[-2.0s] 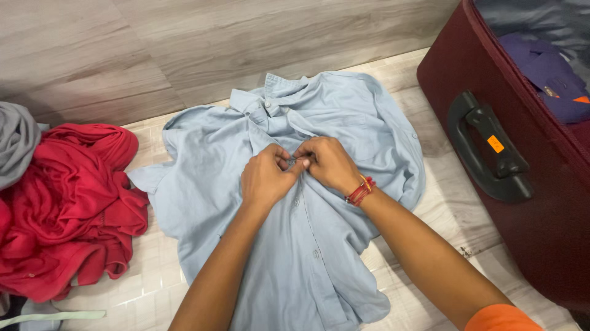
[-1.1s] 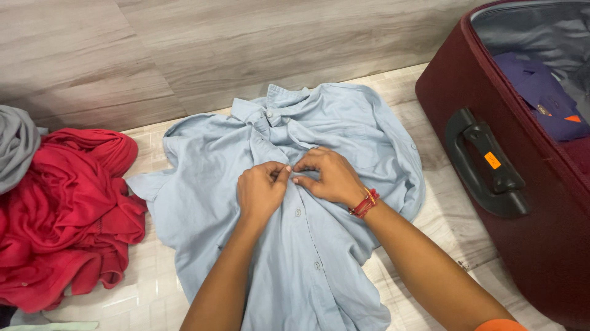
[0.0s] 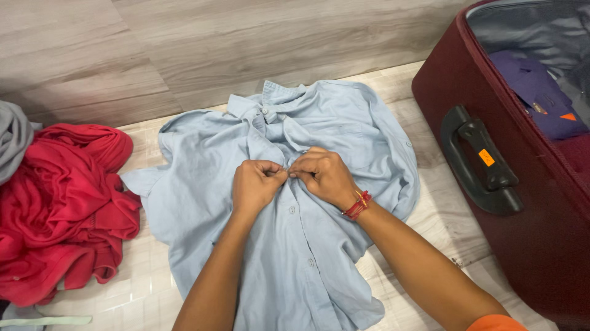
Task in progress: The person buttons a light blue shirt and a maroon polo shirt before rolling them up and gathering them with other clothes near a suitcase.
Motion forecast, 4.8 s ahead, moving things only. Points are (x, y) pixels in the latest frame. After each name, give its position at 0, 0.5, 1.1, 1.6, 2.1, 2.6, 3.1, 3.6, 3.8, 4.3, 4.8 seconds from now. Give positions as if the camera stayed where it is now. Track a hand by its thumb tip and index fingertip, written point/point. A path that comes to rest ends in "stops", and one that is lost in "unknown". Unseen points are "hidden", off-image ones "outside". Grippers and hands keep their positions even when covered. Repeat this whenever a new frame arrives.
light blue shirt: (290, 195) (282, 190) (287, 193) (272, 185) (279, 190) (275, 189) (276, 190) (281, 189) (287, 188) (282, 194) (284, 195)
left hand: (284, 173)/(280, 171) (258, 152)/(251, 149) (278, 195)/(264, 156) (260, 177)/(248, 148) (260, 183)/(257, 154) (256, 182)/(255, 159) (250, 178)/(253, 162) (278, 176)/(270, 177) (278, 176)/(271, 179) (280, 174)/(273, 173) (280, 178)/(278, 180)
right hand: (297, 172)/(292, 172) (313, 137)/(315, 135) (337, 227)/(322, 163) (368, 199)/(353, 190) (377, 209)/(369, 210) (361, 204)/(362, 190) (409, 191)/(407, 183) (296, 194)/(299, 178) (331, 184)/(325, 173) (286, 182)/(285, 173) (289, 179)/(286, 174)

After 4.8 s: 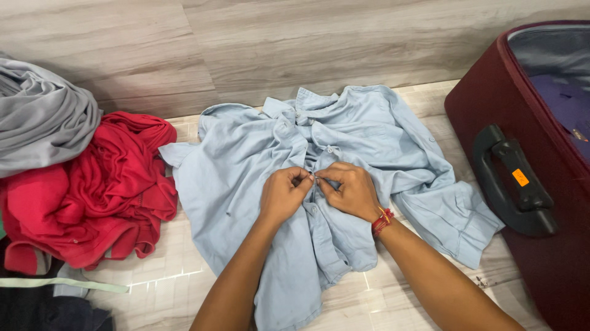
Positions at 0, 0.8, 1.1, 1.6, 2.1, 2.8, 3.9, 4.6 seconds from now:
light blue shirt: (313, 196) (308, 187) (326, 184) (314, 178) (315, 175) (316, 174) (315, 172) (316, 189)
left hand: (311, 179)/(309, 181) (268, 153)/(269, 158) (318, 178)/(303, 176) (319, 192)/(312, 186) (314, 189)/(311, 189) (314, 188)/(315, 188) (220, 159)/(228, 155) (281, 172)/(260, 166)
right hand: (320, 181)/(317, 176) (339, 158)/(341, 152) (340, 157)/(341, 151) (319, 198)/(323, 180) (327, 191)/(326, 183) (327, 192)/(325, 187) (401, 136)/(389, 141) (337, 184)/(346, 171)

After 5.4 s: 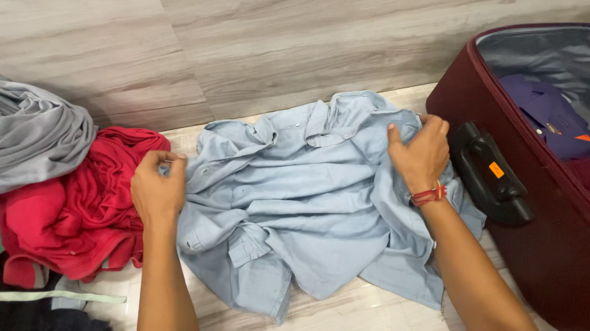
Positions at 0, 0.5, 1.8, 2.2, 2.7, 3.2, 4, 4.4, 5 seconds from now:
light blue shirt: (304, 195) (305, 194) (310, 205) (308, 207) (302, 207) (297, 214) (301, 217) (301, 213) (304, 204)
left hand: (179, 161)/(172, 164) (237, 145)/(230, 143) (304, 158)/(288, 149) (259, 186)/(264, 147) (287, 156)/(285, 152) (391, 251)/(379, 245) (273, 159)/(274, 161) (399, 273)/(402, 269) (213, 123)/(217, 123)
right hand: (396, 124)/(425, 117) (345, 133)/(348, 130) (407, 120)/(411, 121) (394, 117)/(413, 97) (326, 185)/(317, 175) (326, 177)/(320, 166) (326, 179)/(322, 160) (334, 181)/(331, 168) (338, 189)/(338, 186)

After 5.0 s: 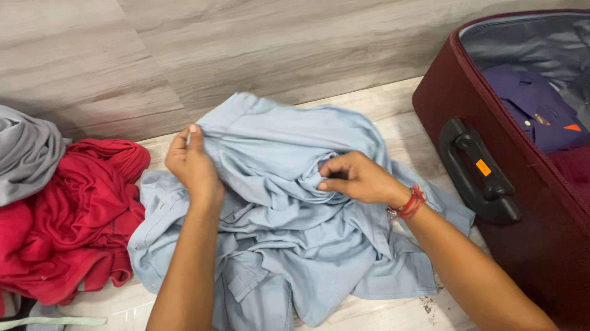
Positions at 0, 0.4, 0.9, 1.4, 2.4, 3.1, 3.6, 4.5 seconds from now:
light blue shirt: (290, 207) (283, 209) (292, 216) (287, 219) (290, 229) (264, 214) (275, 215) (280, 212)
left hand: (190, 128)/(195, 127) (218, 147)/(192, 137) (269, 168)/(270, 169) (280, 173)/(279, 174) (285, 173)/(284, 170) (317, 186)/(303, 164) (230, 151)/(241, 163) (269, 169)/(263, 172)
right hand: (324, 189)/(325, 186) (331, 164)/(338, 151) (334, 168)/(335, 165) (305, 212)/(303, 203) (311, 212)/(295, 198) (316, 206)/(320, 196) (358, 162)/(354, 155) (345, 163)/(345, 163)

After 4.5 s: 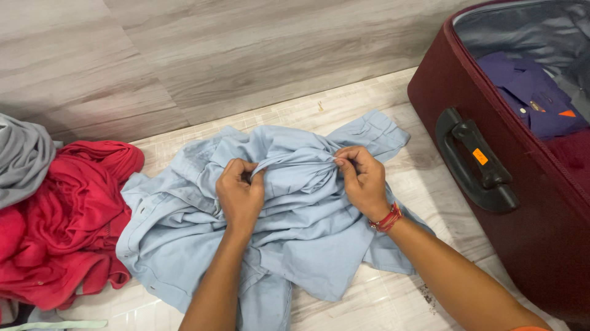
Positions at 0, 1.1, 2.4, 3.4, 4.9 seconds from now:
light blue shirt: (275, 210) (281, 214) (287, 213) (276, 213) (294, 219)
left hand: (262, 166)/(256, 169) (266, 165)/(275, 175) (284, 168)/(272, 164) (263, 180)/(264, 170) (293, 168)/(284, 167)
right hand: (339, 157)/(339, 157) (312, 186)/(313, 159) (325, 177)/(317, 160) (337, 155)/(338, 151) (314, 183)/(309, 172)

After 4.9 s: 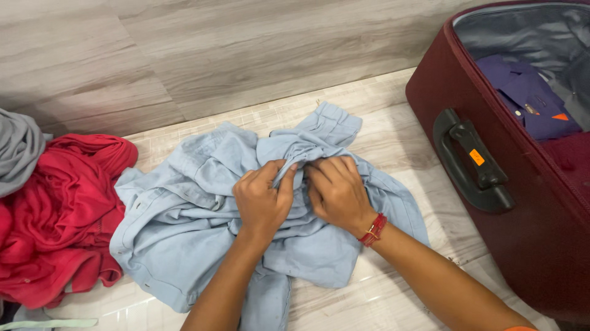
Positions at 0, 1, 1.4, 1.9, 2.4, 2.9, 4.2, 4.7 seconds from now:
light blue shirt: (293, 216) (279, 219) (236, 191) (244, 194) (228, 194) (225, 195) (240, 198) (222, 202)
left hand: (293, 165)/(284, 164) (286, 166)/(282, 172) (185, 148)/(201, 153) (202, 149)/(180, 145) (296, 183)/(284, 186) (278, 170)/(271, 175) (185, 148)/(196, 150) (291, 180)/(274, 166)
right hand: (314, 180)/(308, 169) (315, 195)/(303, 194) (370, 133)/(373, 127) (355, 155)/(342, 169) (312, 171)/(318, 158) (303, 196)/(299, 190) (343, 149)/(339, 146) (309, 200)/(311, 195)

